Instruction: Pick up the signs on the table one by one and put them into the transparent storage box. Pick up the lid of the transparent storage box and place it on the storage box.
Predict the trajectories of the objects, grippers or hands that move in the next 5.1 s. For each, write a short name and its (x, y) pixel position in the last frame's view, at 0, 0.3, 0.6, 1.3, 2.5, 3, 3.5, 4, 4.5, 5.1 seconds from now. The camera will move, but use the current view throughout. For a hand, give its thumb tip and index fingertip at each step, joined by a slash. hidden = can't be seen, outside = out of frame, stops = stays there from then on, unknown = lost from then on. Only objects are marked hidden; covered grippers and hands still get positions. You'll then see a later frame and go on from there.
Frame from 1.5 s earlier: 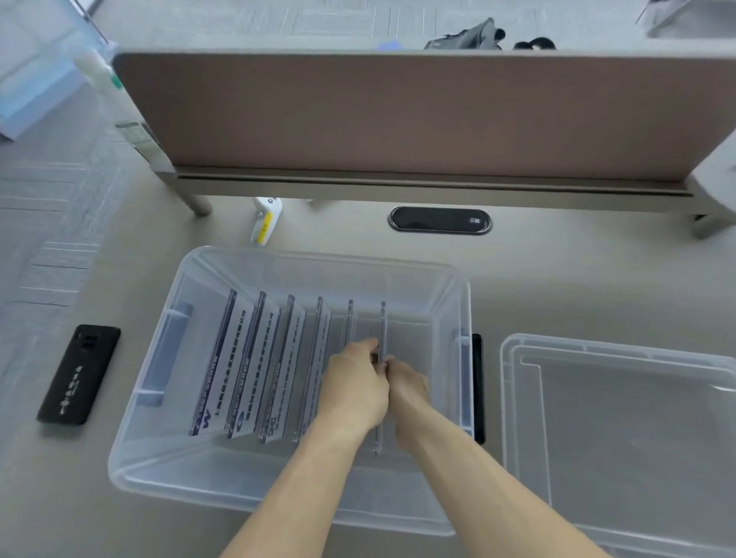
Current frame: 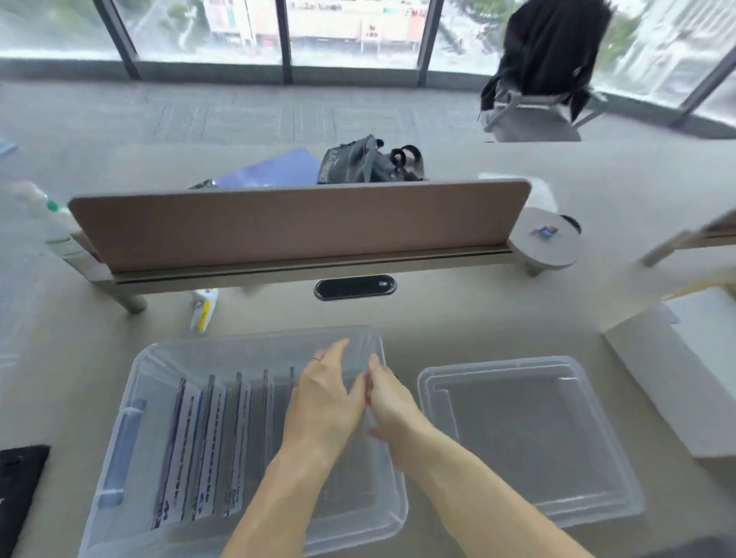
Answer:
transparent storage box lid: (527, 439) (527, 439) (527, 439) (533, 439) (665, 319) (490, 375) (240, 455) (225, 423) (217, 431) (251, 448)
left hand: (367, 371)/(345, 335) (497, 327)/(474, 295) (510, 353)/(472, 329) (453, 417)/(426, 420) (447, 278)/(479, 296) unknown
right hand: (374, 357)/(367, 363) (601, 345)/(561, 350) (649, 358)/(613, 370) (625, 396)/(612, 410) outside unknown

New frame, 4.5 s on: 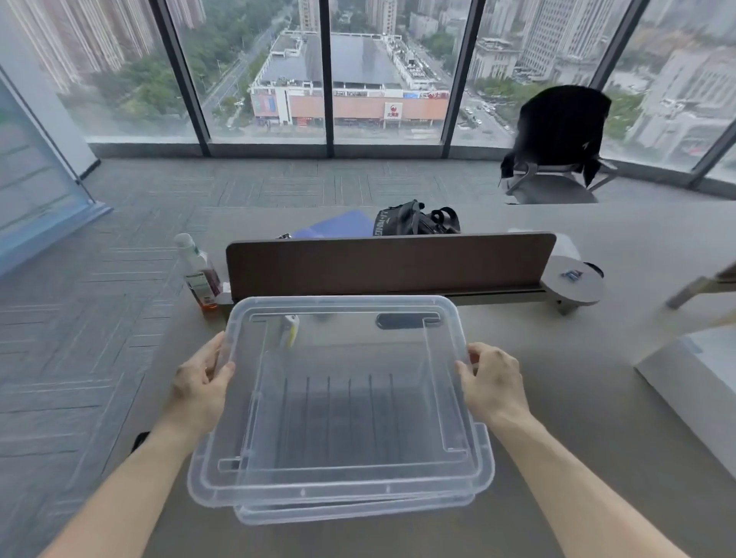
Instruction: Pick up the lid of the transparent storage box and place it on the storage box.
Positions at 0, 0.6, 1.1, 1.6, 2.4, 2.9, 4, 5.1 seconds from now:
transparent storage box lid: (345, 397) (352, 425) stops
left hand: (232, 365)/(224, 333) (249, 408)/(240, 380) (258, 404)/(250, 378) (305, 398)/(289, 365) (269, 398)/(260, 421) (260, 403)/(248, 406) (351, 396)/(335, 359) (345, 377)/(333, 355)
right hand: (458, 360)/(458, 363) (452, 394)/(450, 393) (450, 392)/(448, 397) (398, 404)/(404, 363) (427, 394)/(444, 411) (437, 399)/(451, 395) (366, 400)/(376, 359) (387, 366)/(393, 329)

